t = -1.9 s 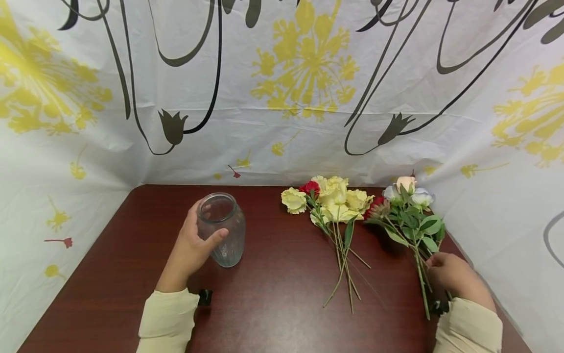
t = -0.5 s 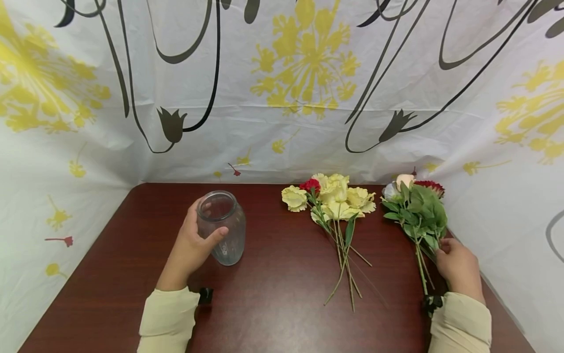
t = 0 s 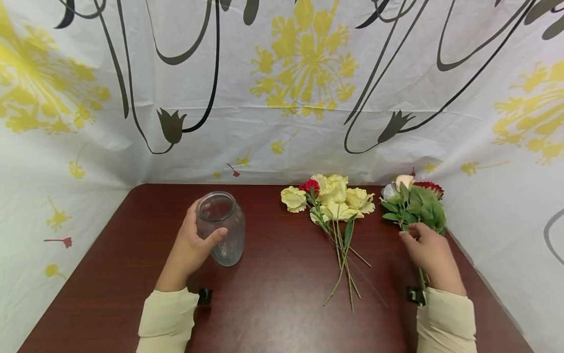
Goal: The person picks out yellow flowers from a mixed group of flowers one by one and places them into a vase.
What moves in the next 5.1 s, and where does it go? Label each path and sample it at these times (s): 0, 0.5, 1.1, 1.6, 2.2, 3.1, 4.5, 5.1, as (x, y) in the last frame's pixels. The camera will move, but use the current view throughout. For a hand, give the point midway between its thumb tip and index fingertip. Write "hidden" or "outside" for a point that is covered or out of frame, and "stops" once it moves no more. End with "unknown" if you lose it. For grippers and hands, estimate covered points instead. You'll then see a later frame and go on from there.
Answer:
bright red carnation: (312, 191) (312, 191) (312, 190) (311, 191) (297, 189) (337, 160) (421, 176) (422, 176)
right hand: (408, 230) (362, 252) (360, 262) (359, 257) (362, 251) (395, 239) (451, 255) (450, 245)

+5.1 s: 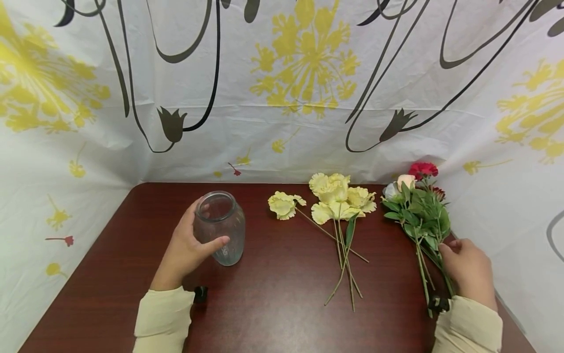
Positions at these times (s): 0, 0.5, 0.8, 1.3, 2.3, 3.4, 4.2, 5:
clear glass vase: (222, 228) (210, 228) (206, 227) (205, 227) (205, 227) (206, 227) (211, 231) (230, 248)
yellow flower: (360, 201) (360, 201) (360, 201) (360, 201) (359, 195) (386, 160) (442, 169) (443, 183)
left hand: (223, 218) (211, 218) (206, 217) (202, 218) (201, 219) (202, 218) (207, 225) (227, 240)
right hand: (452, 245) (436, 229) (411, 224) (371, 228) (362, 230) (356, 202) (375, 189) (369, 187)

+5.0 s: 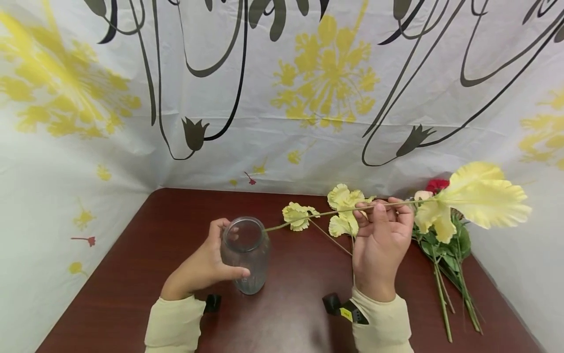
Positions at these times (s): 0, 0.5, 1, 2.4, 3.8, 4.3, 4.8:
yellow flower: (467, 200) (429, 194) (401, 194) (369, 209) (208, 156) stops
right hand: (389, 201) (355, 203) (335, 210) (309, 217) (330, 222) (363, 231) (361, 245)

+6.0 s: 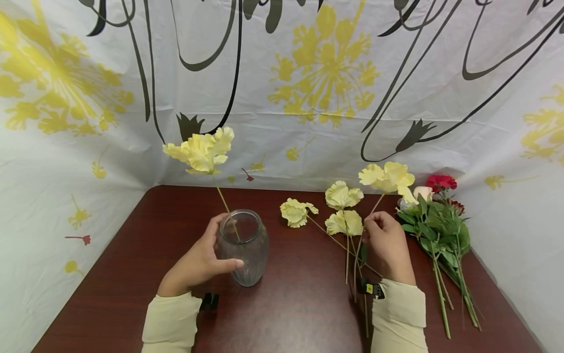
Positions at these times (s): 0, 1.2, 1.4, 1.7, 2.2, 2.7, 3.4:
yellow flower: (388, 181) (426, 186) (431, 188) (438, 188) (450, 198) (439, 198) (397, 194)
right hand: (372, 219) (385, 201) (387, 199) (391, 197) (393, 199) (381, 202) (341, 205)

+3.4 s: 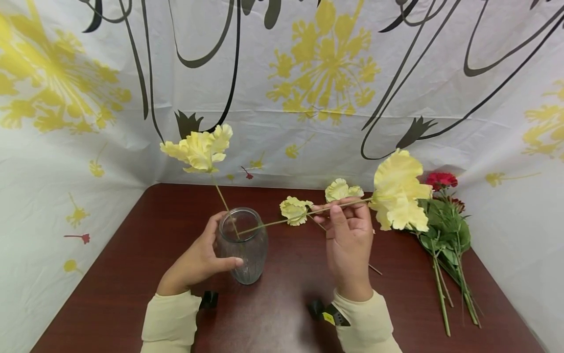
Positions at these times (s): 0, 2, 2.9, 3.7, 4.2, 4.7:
yellow flower: (398, 193) (282, 210) (279, 179) stops
yellow flower: (343, 191) (343, 191) (343, 191) (345, 192) (353, 161) (389, 191)
left hand: (241, 236) (241, 237) (242, 236) (242, 234) (242, 227) (238, 225)
right hand: (341, 204) (298, 218) (352, 234) (352, 227) (345, 215) (354, 204)

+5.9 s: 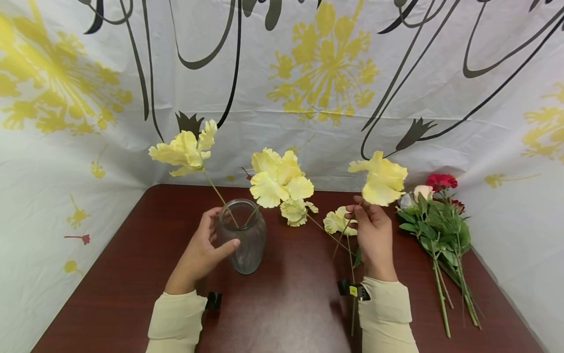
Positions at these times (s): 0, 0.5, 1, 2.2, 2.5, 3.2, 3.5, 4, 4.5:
yellow flower: (380, 179) (365, 180) (366, 180) (397, 170) (411, 164) (387, 171) (362, 168) (317, 170) (291, 176)
right hand: (361, 202) (352, 206) (354, 203) (362, 192) (363, 181) (335, 179) (315, 180) (284, 197) (265, 202)

